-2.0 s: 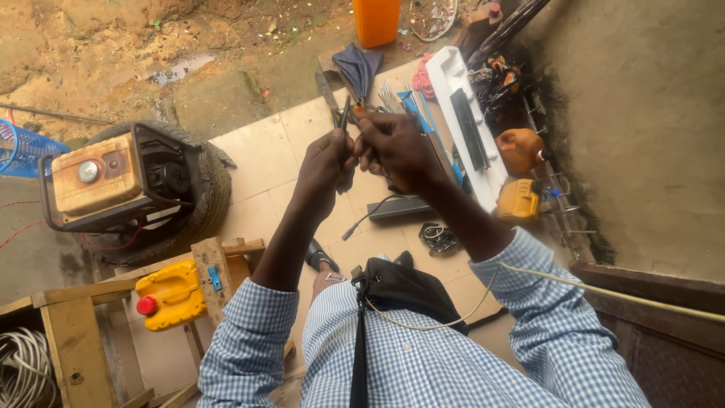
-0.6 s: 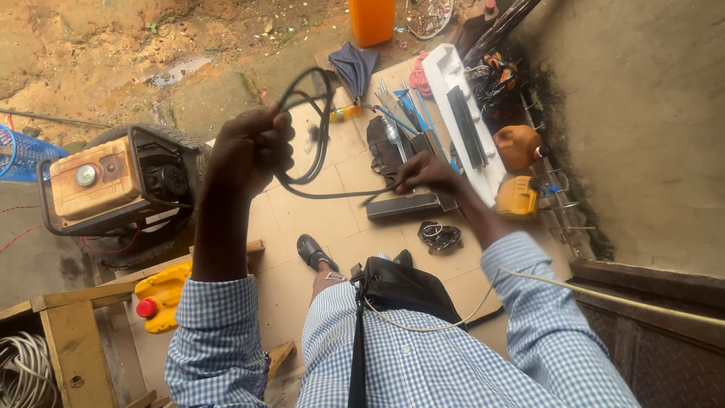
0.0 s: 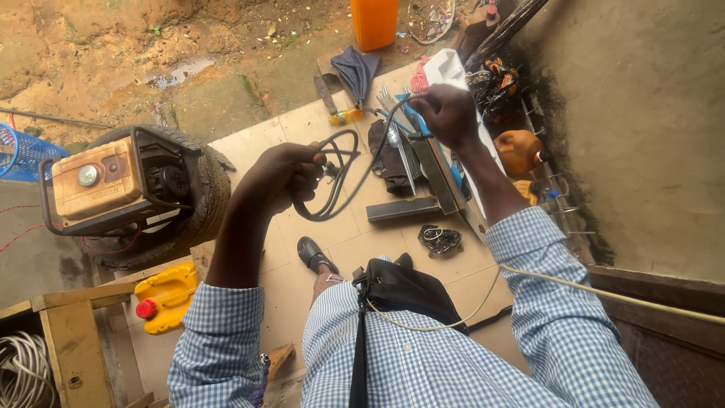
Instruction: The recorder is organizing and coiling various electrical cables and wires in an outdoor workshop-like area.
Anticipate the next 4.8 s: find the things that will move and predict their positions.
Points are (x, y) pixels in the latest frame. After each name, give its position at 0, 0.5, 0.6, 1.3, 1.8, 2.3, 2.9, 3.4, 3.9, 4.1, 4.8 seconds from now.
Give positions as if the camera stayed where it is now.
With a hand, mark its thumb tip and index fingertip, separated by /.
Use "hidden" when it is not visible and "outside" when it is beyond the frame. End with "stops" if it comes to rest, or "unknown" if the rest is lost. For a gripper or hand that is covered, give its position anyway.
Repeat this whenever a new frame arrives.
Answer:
black power cable with plug: (333, 176) (319, 159) (319, 160) (291, 163) (321, 143) (370, 153) (372, 179) (358, 168) (346, 148) (374, 153) (362, 147)
left hand: (317, 151)/(313, 160) (290, 131)/(291, 145) (287, 128)/(287, 144) (277, 128)/(275, 150) (302, 113)/(302, 128) (361, 122)/(355, 139) (365, 142)/(352, 157) (326, 130)/(314, 148) (303, 112)/(290, 135) (344, 112)/(330, 134) (330, 114)/(331, 128)
right hand: (410, 103)/(424, 108) (451, 68)/(437, 95) (438, 104)/(430, 117) (452, 158)/(449, 154) (383, 133)/(381, 135) (376, 140)/(394, 138) (373, 156)/(365, 146) (424, 105)/(417, 98) (434, 148)/(432, 149) (403, 137)/(403, 151) (404, 109)/(385, 137)

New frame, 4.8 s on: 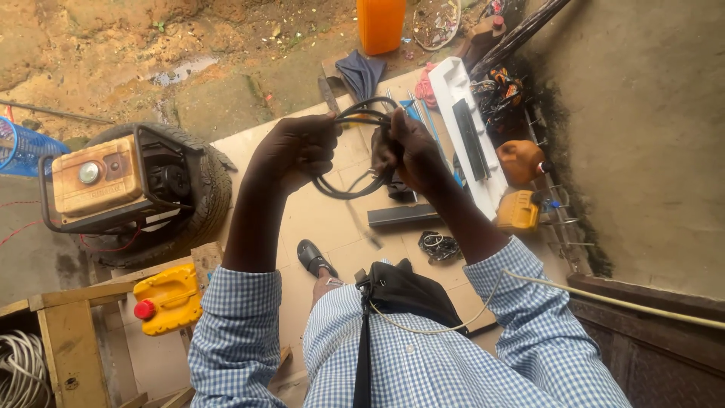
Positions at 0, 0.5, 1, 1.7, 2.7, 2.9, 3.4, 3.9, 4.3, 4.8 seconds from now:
black power cable with plug: (360, 147) (360, 114) (336, 99) (340, 100) (357, 114) (353, 116) (350, 119) (349, 126) (346, 125) (352, 131)
left hand: (329, 114)/(330, 128) (319, 136)/(342, 135) (279, 116)/(295, 125) (290, 116)/(305, 132) (348, 131)/(363, 155) (347, 129)/(349, 133) (284, 115)/(328, 129) (290, 119)/(321, 140) (287, 118)/(311, 137) (302, 111)/(339, 118)
right hand: (403, 110)/(383, 138) (417, 103)/(398, 128) (387, 128)/(375, 140) (399, 100)/(380, 103) (391, 113)/(386, 122) (387, 119)/(382, 125) (377, 139)/(384, 131) (385, 100)/(387, 123) (390, 106)/(390, 130) (390, 99)/(405, 128)

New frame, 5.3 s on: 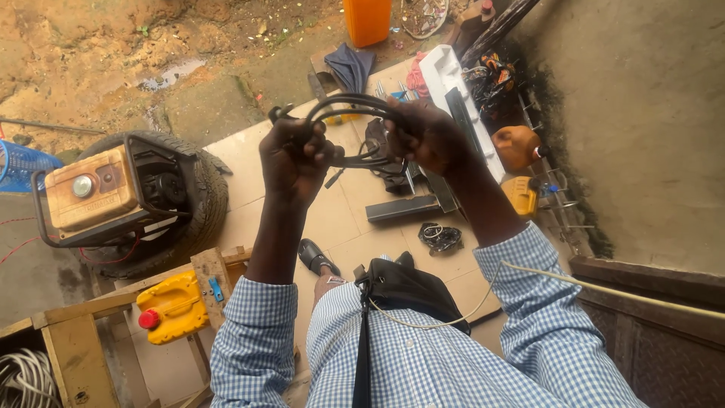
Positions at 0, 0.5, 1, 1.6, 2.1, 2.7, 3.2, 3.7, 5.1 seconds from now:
black power cable with plug: (349, 131) (349, 134) (350, 136) (304, 123) (324, 127) (270, 125) (276, 130) (315, 144) (359, 156)
left hand: (297, 116)/(303, 130) (304, 115)/(312, 130) (294, 116)/(298, 134) (254, 110)/(255, 135) (257, 107)/(278, 124) (214, 123)/(234, 138) (237, 114)/(255, 123) (281, 111)/(283, 129) (319, 108)/(314, 129)
right hand: (397, 97)/(393, 128) (395, 110)/(389, 125) (408, 109)/(374, 124) (361, 168)/(357, 161) (387, 150)/(363, 156) (385, 152)/(385, 147) (457, 57)/(462, 64) (367, 144)/(359, 133) (379, 159)/(378, 125)

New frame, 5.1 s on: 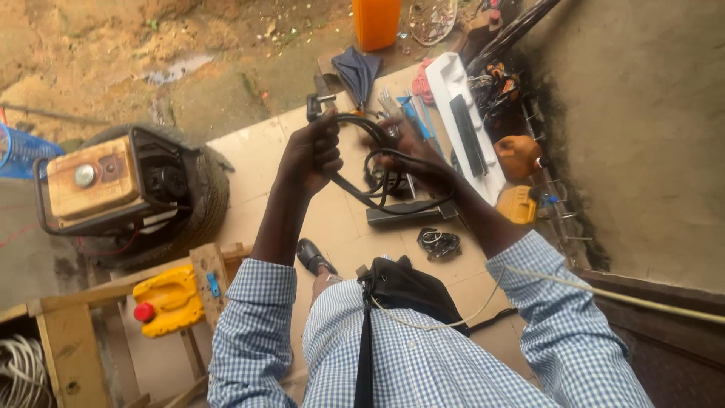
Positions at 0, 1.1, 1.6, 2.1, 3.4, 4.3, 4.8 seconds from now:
black power cable with plug: (365, 159) (353, 168) (340, 168) (354, 157) (361, 111) (346, 134) (348, 141)
left hand: (327, 110)/(321, 130) (333, 125)/(324, 136) (326, 126)/(321, 141) (335, 118)/(319, 140) (308, 106)/(313, 129) (294, 113)/(291, 146) (316, 120)/(329, 114)
right hand: (385, 163)/(385, 129) (449, 103)/(454, 127) (439, 112)/(438, 99) (351, 163)/(355, 154) (357, 158)/(348, 145) (366, 174)/(359, 167) (352, 194)/(356, 189)

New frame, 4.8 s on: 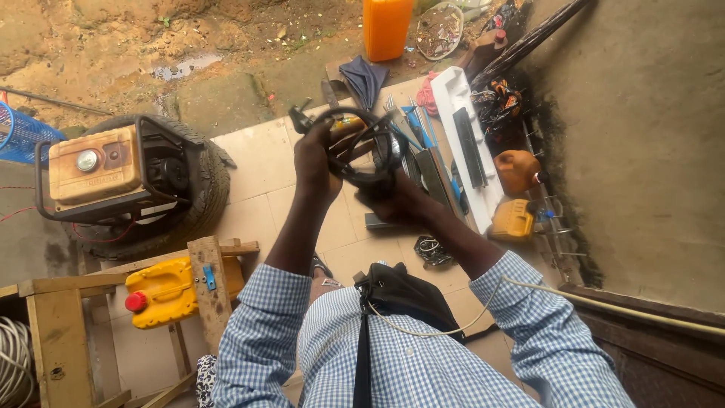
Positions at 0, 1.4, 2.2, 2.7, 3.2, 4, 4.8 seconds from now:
black power cable with plug: (357, 144) (345, 114) (365, 124) (352, 122) (342, 136) (208, 144) outside
left hand: (326, 121)/(340, 116) (309, 93)/(319, 89) (329, 105)/(349, 107) (326, 105)/(338, 114) (327, 126)/(326, 131) (264, 165)/(234, 154) (68, 189)/(42, 200)
right hand: (358, 196)/(362, 192) (361, 195)/(358, 183) (358, 177)/(366, 176) (375, 152)/(384, 131) (360, 154)/(363, 133) (272, 144)/(269, 133) (57, 182)/(49, 169)

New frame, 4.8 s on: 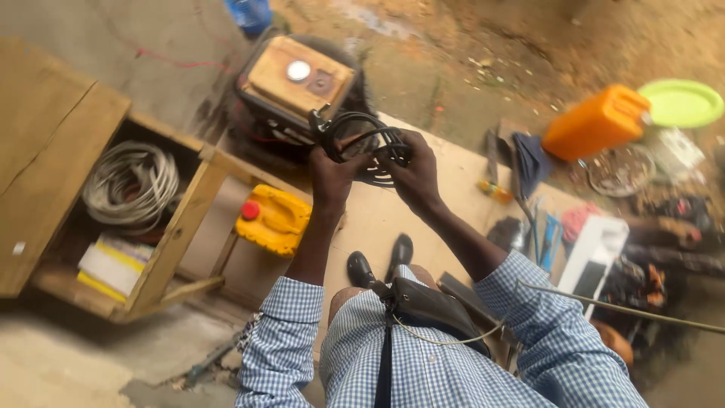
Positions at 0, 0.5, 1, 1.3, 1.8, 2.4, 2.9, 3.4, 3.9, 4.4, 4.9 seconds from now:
black power cable with plug: (365, 145) (277, 97) (220, 95) (169, 118) (131, 150) (140, 151) (118, 143) (91, 159) stops
left hand: (371, 156)/(346, 149) (299, 132)/(270, 118) (233, 126)/(228, 129) (199, 150)/(192, 151) (165, 175)/(167, 179) (172, 174)/(162, 184) (160, 172)/(159, 179) (155, 169)/(158, 172) (173, 185)/(176, 183) (260, 165)/(264, 162) (411, 162)/(412, 158)
right hand: (382, 156)/(387, 143) (309, 114)/(309, 100) (260, 110)/(240, 86) (206, 117)/(200, 108) (172, 145)/(165, 142) (171, 149)/(172, 146) (166, 143)/(156, 129) (178, 154)/(181, 150) (182, 174)/(182, 173) (261, 164)/(262, 163) (425, 173)/(423, 171)

